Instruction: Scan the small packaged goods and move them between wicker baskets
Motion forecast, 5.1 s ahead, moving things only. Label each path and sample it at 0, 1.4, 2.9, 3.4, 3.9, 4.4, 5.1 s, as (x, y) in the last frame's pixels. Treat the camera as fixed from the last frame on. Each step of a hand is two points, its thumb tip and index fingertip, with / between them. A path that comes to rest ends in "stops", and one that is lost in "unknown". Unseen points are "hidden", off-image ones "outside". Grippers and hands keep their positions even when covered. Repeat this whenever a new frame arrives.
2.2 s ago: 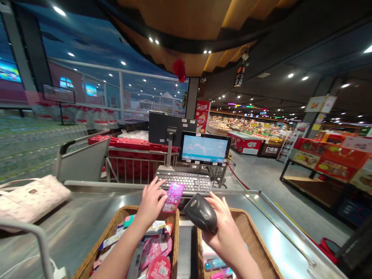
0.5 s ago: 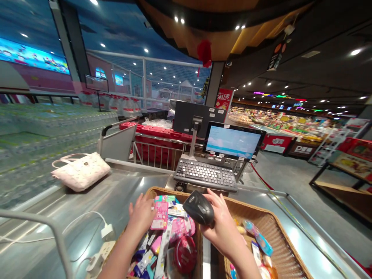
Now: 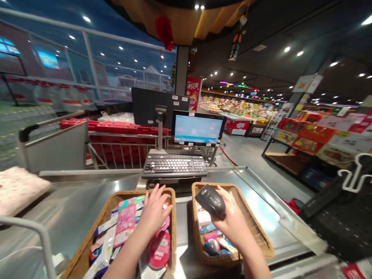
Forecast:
black handheld barcode scanner: (210, 201) (263, 198) (200, 181) (183, 184) (181, 187) (181, 189) (171, 203)
blue and green candy tube: hidden hidden (166, 169) (156, 169) (154, 169) (153, 174) (147, 203)
left hand: (169, 205)/(170, 201) (223, 221)/(224, 216) (160, 174)/(162, 171) (148, 175)/(151, 172) (144, 176)/(148, 173) (144, 179)/(147, 177) (135, 208)/(138, 208)
right hand: (217, 216)/(208, 199) (265, 209)/(263, 194) (207, 194)/(197, 176) (193, 198)/(181, 180) (191, 202)/(179, 184) (190, 204)/(177, 187) (181, 218)/(168, 202)

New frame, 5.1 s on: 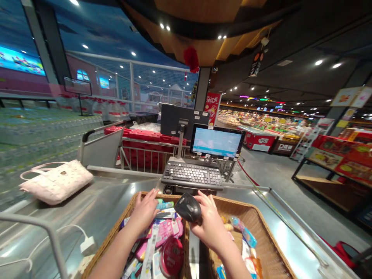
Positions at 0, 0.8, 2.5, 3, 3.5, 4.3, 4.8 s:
black handheld barcode scanner: (188, 208) (244, 225) (286, 231) (287, 231) (284, 230) (246, 206) (217, 209)
white egg-shaped candy: hidden hidden hidden hidden hidden (211, 182) (191, 178)
left hand: (155, 208)/(158, 208) (201, 217)/(205, 209) (237, 264)/(246, 256) (238, 273)/(244, 260) unknown
right hand: (197, 224)/(186, 206) (250, 244)/(242, 219) (294, 249)/(284, 226) (293, 248)/(284, 225) (291, 248)/(284, 224) (252, 222)/(242, 199) (230, 229)/(215, 202)

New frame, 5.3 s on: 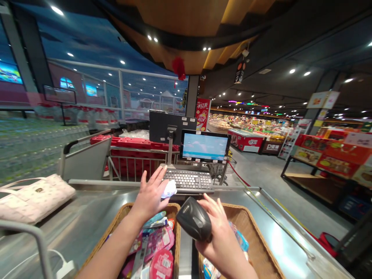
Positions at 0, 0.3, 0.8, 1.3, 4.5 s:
black handheld barcode scanner: (194, 219) (190, 222) (188, 224) (191, 224) (249, 222)
white egg-shaped candy: (169, 189) (166, 190) (165, 192) (163, 209) (170, 239)
left hand: (169, 195)/(170, 184) (165, 196)/(167, 186) (163, 198)/(165, 189) (164, 214)/(163, 208) (223, 234)/(225, 237)
right hand: (205, 239)/(190, 210) (202, 243)/(186, 214) (198, 246)/(183, 217) (203, 246)/(188, 218) (256, 238)/(248, 216)

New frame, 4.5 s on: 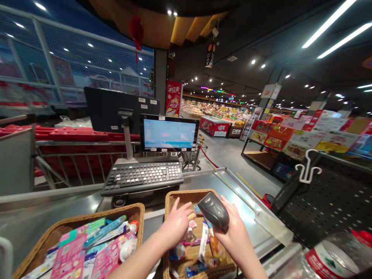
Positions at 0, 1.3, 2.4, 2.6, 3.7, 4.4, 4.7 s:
black handheld barcode scanner: (213, 211) (153, 204) (144, 214) (146, 213) (197, 203) (230, 200) (231, 200)
pale pink and yellow candy pack: (191, 220) (115, 188) (110, 191) (112, 194) hidden (132, 225) (132, 225)
white stick pack with blue end: (203, 241) (203, 241) (203, 241) (203, 241) (203, 241) (203, 241) (200, 224)
left hand: (190, 226)/(192, 227) (96, 195)/(98, 202) (88, 198)/(91, 205) (94, 200)/(97, 207) (148, 214)/(145, 206) (211, 252)/(213, 242) (209, 227)/(205, 228)
right hand: (219, 226)/(213, 205) (161, 220)/(151, 202) (156, 232)/(142, 210) (158, 229)/(143, 209) (204, 218)/(194, 201) (235, 213)/(227, 198) (236, 213)/(229, 197)

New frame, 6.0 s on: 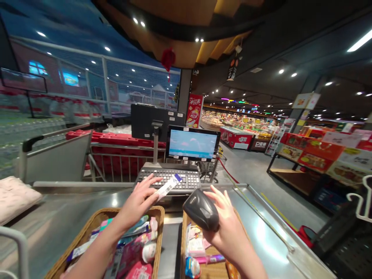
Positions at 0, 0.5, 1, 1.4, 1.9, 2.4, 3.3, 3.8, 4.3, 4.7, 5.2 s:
black handheld barcode scanner: (201, 210) (186, 216) (178, 220) (171, 223) (162, 230) (169, 226) (255, 225) (264, 228) (264, 228) (262, 226) (259, 218)
white stick pack with blue end: (169, 186) (157, 185) (151, 188) (144, 209) (134, 236) (134, 230) stops
orange candy tube with yellow cap: (231, 270) (231, 270) (231, 270) (231, 270) (231, 270) (231, 270) (231, 270) (231, 270) (230, 273) (229, 275) (227, 217)
left hand: (159, 194)/(159, 201) (142, 194)/(145, 199) (134, 199)/(137, 203) (128, 218)/(128, 225) (113, 249)/(115, 253) (109, 249)/(113, 240) (228, 247)/(233, 238) (234, 257)/(244, 251) unknown
right hand: (210, 226)/(198, 204) (197, 234)/(183, 210) (190, 240)/(174, 214) (183, 243)/(168, 219) (174, 249)/(158, 225) (180, 246)/(166, 219) (261, 243)/(250, 220) (271, 247)/(261, 224) (273, 248)/(261, 223) (270, 245)/(258, 221) (261, 232)/(256, 211)

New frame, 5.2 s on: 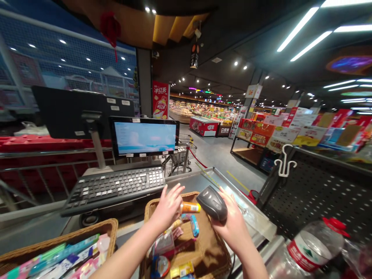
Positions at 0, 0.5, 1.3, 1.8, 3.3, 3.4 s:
black handheld barcode scanner: (212, 204) (184, 192) (113, 231) (106, 238) (171, 221) (179, 218)
orange candy tube with yellow cap: (189, 208) (142, 190) (81, 210) (73, 219) outside outside
left hand: (177, 210)/(182, 206) (121, 199)/(128, 191) (41, 232)/(58, 216) (33, 243)/(50, 227) (141, 258)/(145, 246) (153, 255)/(156, 244)
right hand: (214, 217)/(210, 198) (186, 207)/(182, 188) (124, 253)/(106, 230) (118, 262)/(100, 241) (176, 239)/(167, 221) (184, 236)/(176, 217)

